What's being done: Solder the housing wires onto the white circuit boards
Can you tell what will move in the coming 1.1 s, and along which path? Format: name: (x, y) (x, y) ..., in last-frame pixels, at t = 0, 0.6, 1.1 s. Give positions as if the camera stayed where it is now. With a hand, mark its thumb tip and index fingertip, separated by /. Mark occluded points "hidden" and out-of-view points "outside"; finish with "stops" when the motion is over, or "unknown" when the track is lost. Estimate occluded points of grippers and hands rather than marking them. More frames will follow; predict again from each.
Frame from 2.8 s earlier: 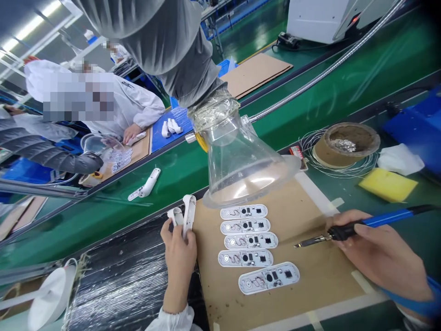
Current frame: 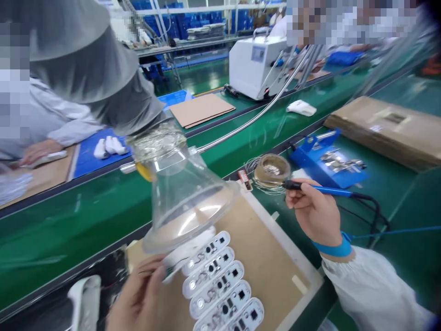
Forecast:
blue soldering iron: (314, 188) (264, 236) (270, 232)
white plastic housing with wires: (189, 250) (234, 258) (235, 251)
left hand: (158, 271)/(161, 269) (227, 270)/(236, 271) (222, 264)/(222, 274)
right hand: (300, 184)/(292, 180) (242, 233)/(235, 220) (250, 227)/(244, 209)

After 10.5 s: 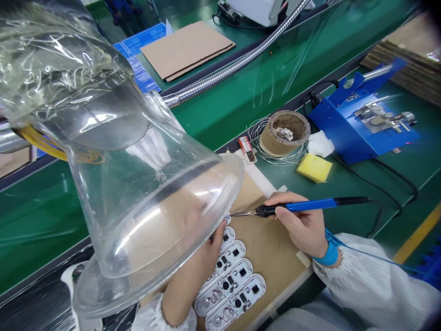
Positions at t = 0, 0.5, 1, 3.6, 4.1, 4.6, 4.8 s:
bunch of white plastic housings: hidden hidden hidden (47, 211) (98, 272) (78, 287) (67, 296)
white plastic housing with wires: hidden hidden hidden hidden (117, 274) (109, 277) (109, 291)

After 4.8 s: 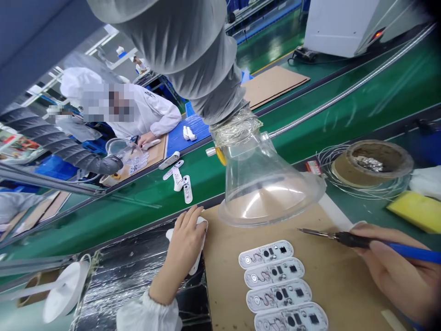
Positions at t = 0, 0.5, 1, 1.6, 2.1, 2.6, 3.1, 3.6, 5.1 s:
blue soldering iron: (382, 246) (364, 241) (363, 236) (366, 239) (401, 241) (394, 249) (382, 249) (382, 250) (389, 251)
bunch of white plastic housings: (176, 234) (179, 245) stops
white plastic housing with wires: (199, 241) (287, 250) (314, 245) (312, 244) (281, 225) (279, 222) (277, 226) (277, 226) (270, 226)
left hand: (199, 225)/(205, 225) (251, 236)/(255, 238) (284, 245)/(305, 252) (289, 249)/(299, 262) (273, 244)/(282, 248) (276, 243)/(282, 245) (278, 242)/(282, 244) (279, 242)/(283, 244) (269, 243)/(275, 245)
right hand: (359, 240)/(354, 235) (333, 233)/(323, 218) (326, 229)/(324, 214) (330, 231)/(326, 215) (369, 239)/(358, 223) (352, 242)/(345, 239) (344, 243)/(337, 240) (345, 243)/(337, 241) (350, 245)/(345, 239)

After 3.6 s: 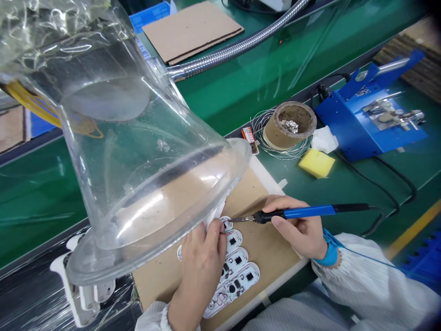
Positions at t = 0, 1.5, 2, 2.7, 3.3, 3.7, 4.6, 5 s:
blue soldering iron: (298, 213) (301, 212) (303, 213) (297, 215) (291, 216) stops
left hand: (217, 228)/(221, 228) (208, 232)/(213, 233) (209, 244)/(217, 236) (209, 232)/(214, 235) (208, 233)/(215, 237) stops
right hand: (271, 215)/(266, 214) (275, 213)/(271, 211) (276, 214)/(272, 211) (272, 216)/(266, 214) (263, 219)/(260, 217) (261, 221)/(256, 218) (264, 220)/(259, 216) (263, 223)/(258, 220)

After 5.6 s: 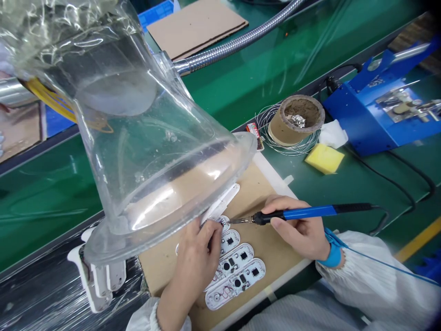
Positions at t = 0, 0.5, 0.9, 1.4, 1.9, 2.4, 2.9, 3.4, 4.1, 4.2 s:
blue soldering iron: (298, 214) (300, 211) (299, 212) (298, 214) (296, 215) (304, 212) (311, 209) (307, 212) (306, 207) (303, 207)
white oval circuit board: (221, 225) (221, 225) (221, 225) (221, 225) (221, 225) (221, 225) (208, 230) (92, 163) stops
white plastic housing with wires: (220, 205) (221, 204) (221, 204) (221, 204) (221, 203) (222, 203) (178, 232) outside stops
white plastic housing with wires: (115, 264) (115, 264) (115, 264) (115, 264) (115, 264) (115, 264) (115, 264) (103, 266) (158, 254) (191, 222)
left hand: (215, 227)/(220, 234) (216, 229)/(221, 229) (215, 230)/(221, 235) (215, 228)/(221, 232) (217, 228)/(223, 232) (216, 228)/(223, 233) (194, 226)/(206, 213) (104, 234)/(118, 223) (127, 230)/(139, 227) (152, 229)/(161, 227)
right hand: (270, 218)/(264, 215) (272, 214)/(268, 212) (272, 215)/(266, 214) (270, 219)/(264, 216) (270, 219)/(264, 216) (277, 214)/(270, 214) (284, 213)/(278, 212) (281, 212)/(276, 212) (280, 206)/(274, 197) (277, 205)/(271, 192)

